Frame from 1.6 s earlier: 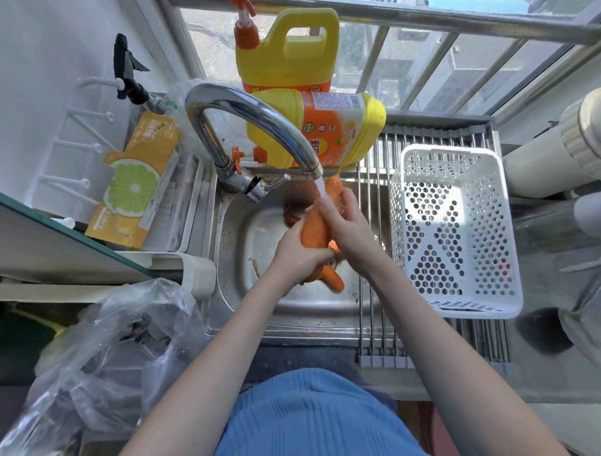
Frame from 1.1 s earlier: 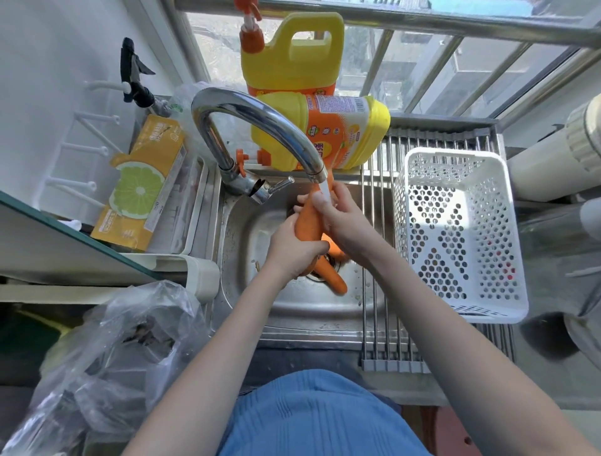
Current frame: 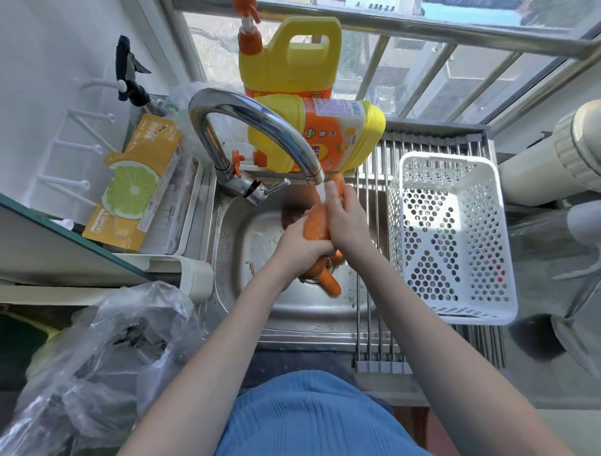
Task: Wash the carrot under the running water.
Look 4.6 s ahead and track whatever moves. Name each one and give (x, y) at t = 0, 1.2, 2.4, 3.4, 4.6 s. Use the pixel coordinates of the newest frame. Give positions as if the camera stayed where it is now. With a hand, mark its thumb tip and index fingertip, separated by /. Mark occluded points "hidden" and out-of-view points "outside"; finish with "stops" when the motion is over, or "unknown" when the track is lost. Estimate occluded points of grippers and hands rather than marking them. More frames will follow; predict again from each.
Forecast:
large orange carrot: (318, 226) (311, 223) (319, 219) (315, 227) (301, 232)
left hand: (336, 250)/(333, 229) (327, 247)/(323, 229) (331, 247)/(323, 227) (333, 249)/(319, 243) (313, 253)/(297, 242)
right hand: (331, 179)/(326, 194) (314, 188)/(311, 191) (345, 156)/(315, 170) (329, 175)/(319, 193) (313, 190)/(298, 201)

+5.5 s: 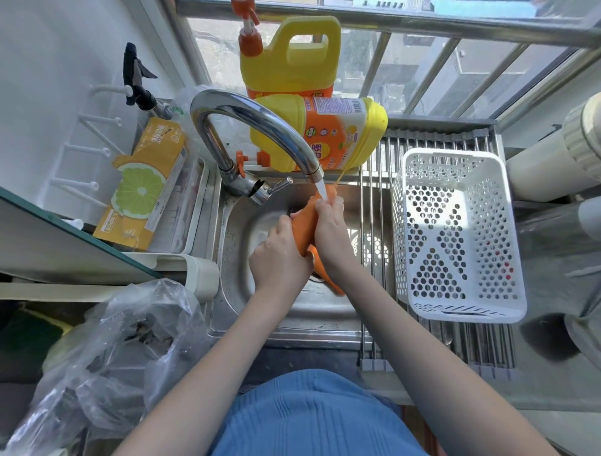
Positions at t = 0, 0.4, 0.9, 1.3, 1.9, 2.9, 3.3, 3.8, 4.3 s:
large orange carrot: (305, 226) (309, 226) (311, 229) (308, 227) (307, 229) (317, 244) (311, 237) (316, 242) (301, 224)
left hand: (303, 242)/(291, 221) (305, 245)/(291, 223) (306, 246)/(293, 226) (308, 248)/(295, 230) (306, 245)/(291, 227) (329, 269)/(322, 259) (326, 254)/(310, 242) (333, 263)/(326, 255) (315, 238)/(306, 226)
right hand: (314, 203)/(310, 199) (318, 212)/(316, 204) (321, 205)/(312, 201) (311, 218)/(306, 197) (316, 216)/(306, 200) (323, 180)/(327, 204) (342, 174)/(324, 190) (311, 188)/(315, 194) (290, 187)/(308, 178)

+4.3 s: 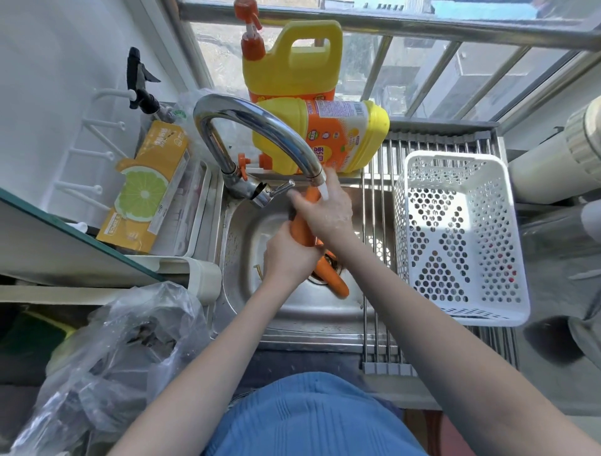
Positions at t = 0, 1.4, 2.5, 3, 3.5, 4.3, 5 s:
large orange carrot: (303, 227) (306, 233) (313, 236) (314, 225) (318, 225) (316, 223) (307, 239)
left hand: (317, 240)/(308, 229) (317, 257)/(304, 252) (332, 257)/(331, 258) (333, 242)/(318, 227) (336, 245)/(328, 245) (321, 249)/(339, 249) (315, 263)/(333, 254)
right hand: (292, 190)/(309, 180) (322, 184)/(304, 206) (312, 175)/(311, 196) (328, 153)/(319, 177) (328, 176)/(322, 191) (326, 189)/(303, 184) (318, 199)/(302, 203)

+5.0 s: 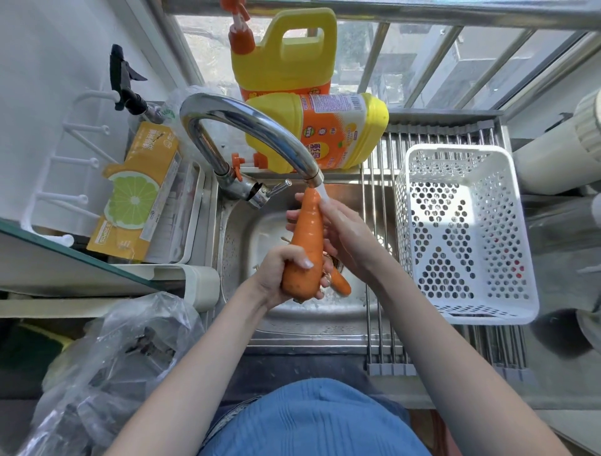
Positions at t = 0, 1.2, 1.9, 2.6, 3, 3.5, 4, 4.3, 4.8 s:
large orange carrot: (307, 242) (316, 223) (310, 227) (303, 226) (307, 231) stops
left hand: (316, 268)/(334, 256) (339, 231)/(331, 238) (326, 231)/(324, 241) (322, 230)/(323, 238) (323, 232)/(325, 244) (328, 239)/(329, 242) (298, 192)/(326, 195) (301, 209)/(313, 213) (332, 229)/(314, 217)
right hand: (317, 200)/(301, 204) (315, 181)/(312, 189) (314, 201)/(320, 196) (306, 185)/(307, 185) (320, 187)/(325, 177) (333, 173)/(323, 185) (302, 202)/(321, 175) (319, 181)/(309, 181) (308, 207)/(316, 185)

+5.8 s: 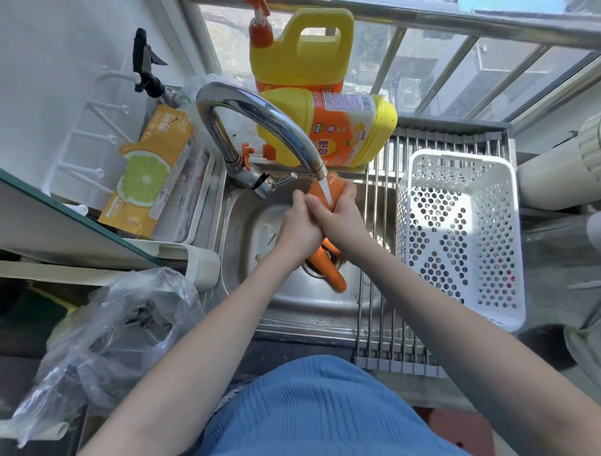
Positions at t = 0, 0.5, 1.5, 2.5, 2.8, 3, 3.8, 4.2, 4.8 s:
large orange carrot: (319, 207) (316, 209) (313, 217) (316, 225) (313, 232) (314, 221) (322, 213) (321, 214) (323, 225)
left hand: (330, 203)/(312, 204) (329, 200)/(310, 200) (333, 230)/(326, 217) (295, 193)/(326, 222) (289, 201)/(325, 224) (301, 205)/(318, 219) (311, 202)/(315, 195) (299, 194)/(310, 200) (304, 197)/(329, 235)
right hand: (309, 193)/(332, 184) (307, 193)/(326, 184) (342, 165)/(325, 189) (327, 168)/(311, 182) (308, 195)/(312, 189) (329, 174)/(307, 193) (332, 177)/(317, 189) (359, 173)/(314, 185) (333, 179)/(316, 190)

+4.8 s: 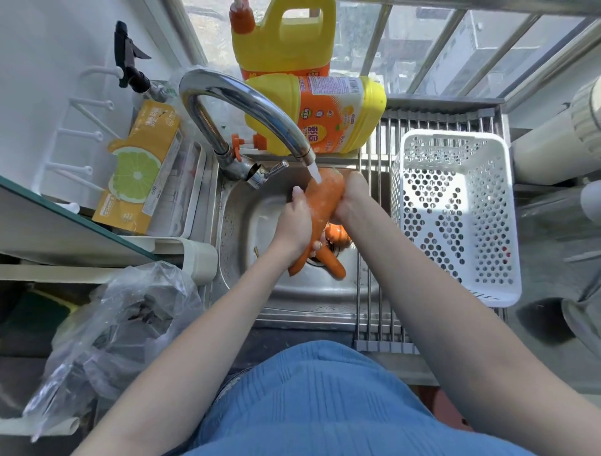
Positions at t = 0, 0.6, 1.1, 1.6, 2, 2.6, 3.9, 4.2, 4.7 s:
large orange carrot: (317, 212) (314, 215) (299, 215) (305, 193) (304, 222) (298, 208) (298, 209) (297, 198) (300, 214)
left hand: (297, 185)/(324, 222) (296, 184)/(332, 215) (319, 189)/(323, 212) (317, 187)/(311, 186) (317, 232)/(313, 223) (324, 216)/(325, 211) (316, 220)/(310, 216) (302, 195)/(296, 194) (317, 227)/(309, 219)
right hand: (325, 165)/(309, 178) (319, 172)/(313, 181) (292, 157)/(287, 173) (306, 146)/(314, 151) (282, 186)/(290, 184) (278, 161)/(280, 166) (297, 163)/(294, 171) (306, 156)/(293, 165) (285, 169)/(287, 169)

